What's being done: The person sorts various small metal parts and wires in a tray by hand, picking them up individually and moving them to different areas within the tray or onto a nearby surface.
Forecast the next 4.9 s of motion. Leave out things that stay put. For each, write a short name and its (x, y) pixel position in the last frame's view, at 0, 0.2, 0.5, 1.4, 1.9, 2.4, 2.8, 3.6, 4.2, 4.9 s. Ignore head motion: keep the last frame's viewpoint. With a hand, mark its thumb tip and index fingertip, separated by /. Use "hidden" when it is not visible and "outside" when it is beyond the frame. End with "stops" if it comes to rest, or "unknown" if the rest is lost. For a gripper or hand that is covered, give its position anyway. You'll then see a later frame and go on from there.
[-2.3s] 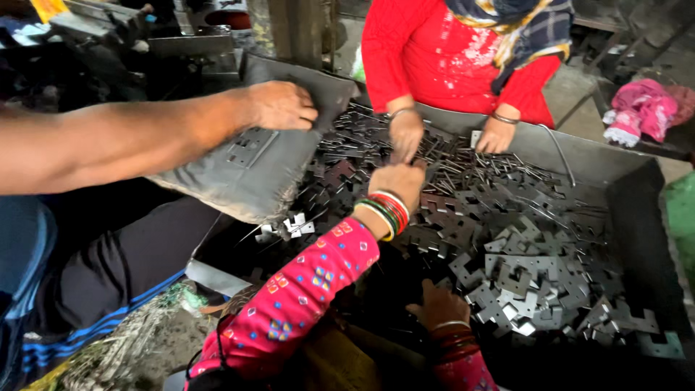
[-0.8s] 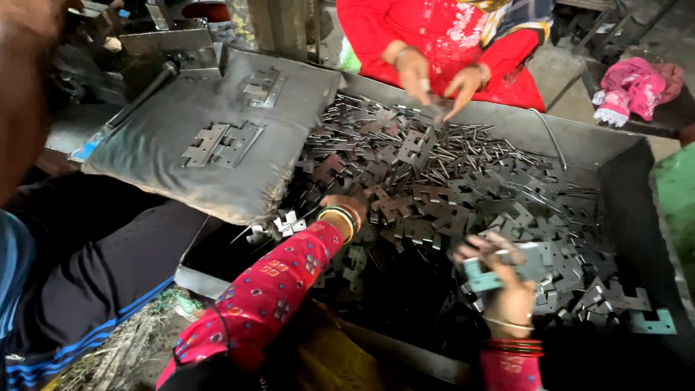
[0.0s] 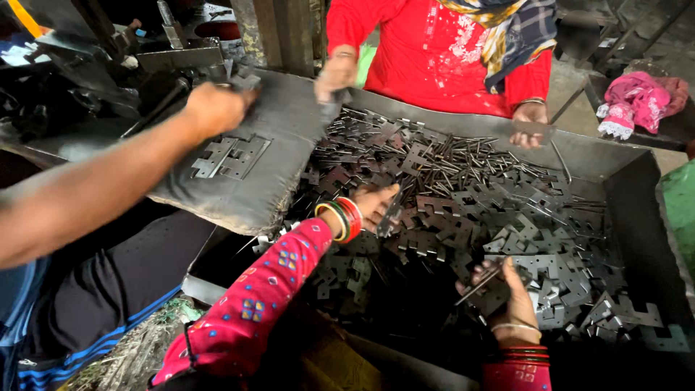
notched steel hinge plate: (489, 291) (462, 294) hidden hidden (206, 157) (206, 157) (206, 157) (206, 157) hidden hidden
notched steel hinge plate: (389, 215) (410, 248) (456, 267) hidden hidden (241, 158) (241, 158) (241, 158) hidden hidden
notched steel hinge plate: hidden hidden hidden hidden (482, 251) (540, 284) (521, 274) (493, 258) hidden hidden
notched steel hinge plate: hidden hidden hidden hidden hidden hidden hidden (387, 236) (441, 267) (207, 155)
left hand: (393, 188)/(393, 210) (426, 216)/(412, 223) (445, 286)/(434, 277) (366, 168)/(375, 139) (258, 145)/(251, 138) (369, 257)/(371, 252) (366, 258)/(361, 255) (387, 220)/(390, 211) (432, 278)/(434, 258) (260, 146)/(257, 138)
right hand: (510, 262)/(489, 268) (471, 272)/(461, 267) (470, 262)/(444, 252) (418, 253)/(428, 247) (501, 247)/(493, 246) (567, 263)/(549, 262) (409, 279)/(417, 280) (473, 263)/(469, 260) (466, 246)/(440, 245) (486, 254)/(473, 252)

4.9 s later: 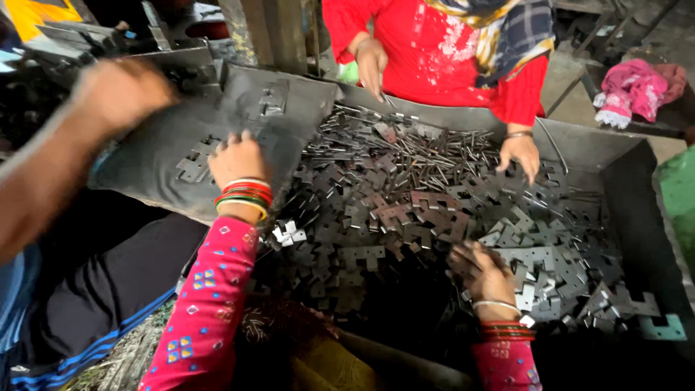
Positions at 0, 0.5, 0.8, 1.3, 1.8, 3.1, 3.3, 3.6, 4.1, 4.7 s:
notched steel hinge plate: hidden hidden hidden (402, 230) (411, 209) hidden hidden hidden hidden hidden
left hand: (250, 148)/(247, 140) (379, 240)/(379, 235) (376, 249)/(372, 245) (397, 233)/(396, 220) (409, 207)/(404, 203) (357, 168)/(358, 171) (247, 137)/(248, 138) (293, 136)/(285, 128) (371, 214)/(371, 216) (374, 245)/(373, 243)
right hand: (482, 248)/(469, 247) (408, 243)/(414, 234) (435, 229)/(446, 225) (427, 253)/(437, 258) (404, 283)/(407, 278) (454, 267)/(469, 261) (456, 265)/(467, 259) (457, 266)/(467, 261) (399, 256)/(405, 248) (448, 245)/(456, 242)

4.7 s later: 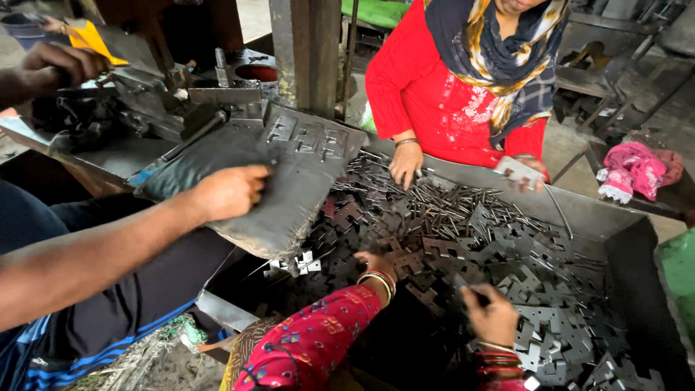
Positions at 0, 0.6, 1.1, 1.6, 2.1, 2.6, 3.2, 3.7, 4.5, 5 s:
notched steel hinge plate: hidden (403, 273) (439, 253) (447, 231) (491, 313) (438, 258) (450, 289) (448, 286) (278, 187) (278, 187)
left hand: (390, 283)/(388, 281) (402, 251)/(405, 246) (443, 241)/(434, 222) (450, 221)/(453, 220) (486, 328)/(466, 305) (443, 262)/(441, 265) (444, 304)/(454, 271) (431, 294)/(447, 267) (357, 184)/(353, 172) (396, 283)/(395, 280)
right hand: (465, 291)/(473, 289) (568, 325)/(568, 316) (413, 326)/(423, 317) (511, 278)/(505, 284) (511, 297)/(488, 308) (502, 301)/(478, 292) (490, 305)/(473, 298) (498, 300)/(467, 296) (435, 355)/(440, 342) (532, 324)/(526, 320)

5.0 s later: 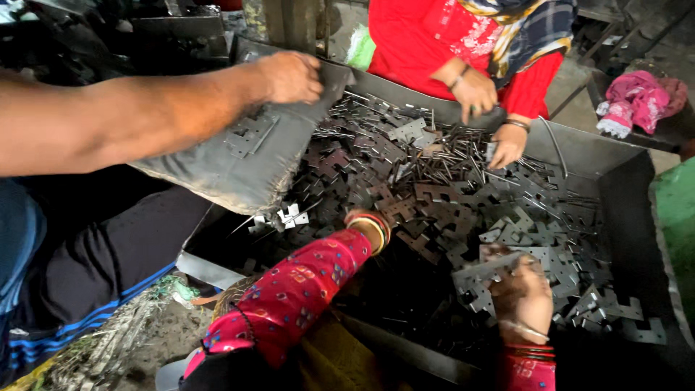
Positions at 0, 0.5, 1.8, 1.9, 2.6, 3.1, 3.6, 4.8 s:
notched steel hinge plate: (485, 276) (457, 281) (473, 284) (469, 287) hidden hidden hidden hidden
notched steel hinge plate: hidden hidden (444, 223) (459, 244) (438, 207) (339, 175) (226, 139) hidden
left hand: (381, 233)/(380, 230) (377, 242)/(378, 233) (457, 224)/(456, 219) (469, 262)/(458, 246) (425, 220)/(429, 205) (266, 111)/(270, 118) (298, 106)/(293, 90) (353, 205)/(352, 205)
right hand: (516, 268)/(510, 263) (484, 257)/(451, 266) (482, 265)/(472, 259) (481, 261)/(459, 255) (457, 267)/(474, 257) (446, 267)/(464, 256) (449, 268)/(466, 260) (394, 303)/(396, 297)

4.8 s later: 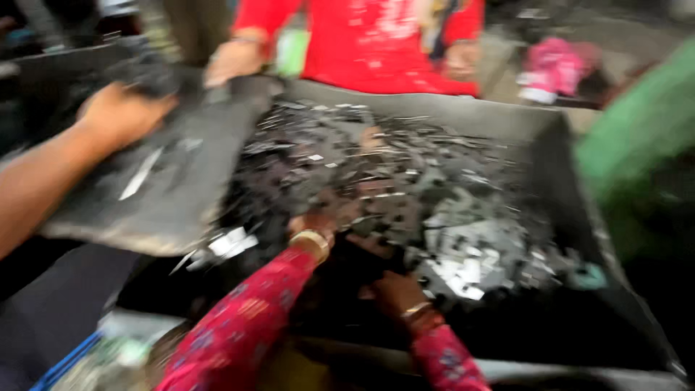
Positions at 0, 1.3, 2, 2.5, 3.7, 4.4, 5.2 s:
notched steel hinge plate: hidden hidden (385, 241) (416, 177) hidden hidden hidden
notched steel hinge plate: hidden hidden hidden hidden hidden (450, 267) (471, 244)
left hand: (324, 206)/(324, 206) (115, 199)/(100, 182) (396, 268)/(388, 246) (400, 196)/(402, 173) (363, 194)/(352, 183) (335, 220)/(333, 215) (377, 189)/(368, 200)
right hand: (377, 298)/(379, 292) outside (416, 241)/(395, 230) (448, 252)/(453, 243) (436, 242)/(439, 238) (456, 238)/(439, 243) (460, 235)/(462, 231)

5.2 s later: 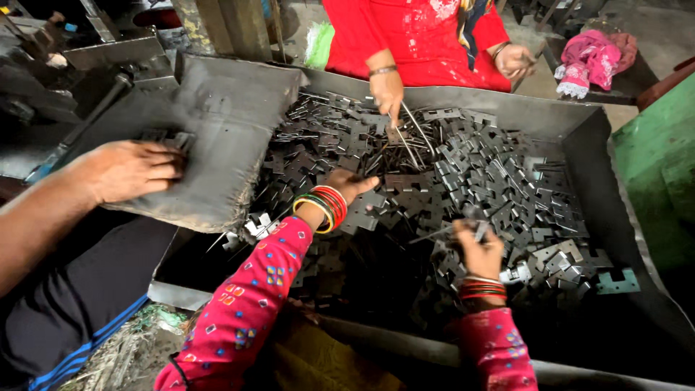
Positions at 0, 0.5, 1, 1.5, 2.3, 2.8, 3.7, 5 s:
notched steel hinge plate: (469, 234) (413, 230) (304, 193) (195, 156) (195, 156) (195, 156) hidden hidden
shiny steel hinge plate: hidden hidden hidden hidden hidden (381, 199) (408, 192) hidden
left hand: (375, 182)/(366, 193) (412, 242)/(394, 229) (223, 130)/(220, 126) (354, 192)/(340, 182) (332, 221)/(330, 217) (375, 194)/(373, 195) (412, 177)/(413, 183) (350, 157)/(352, 145)
right hand: (459, 226)/(461, 222) (427, 221)/(394, 224) (442, 268)/(457, 257) (434, 266)/(451, 256) (403, 254)/(408, 248) (399, 260)/(403, 256) (382, 278)/(386, 272) (463, 259)/(485, 258)

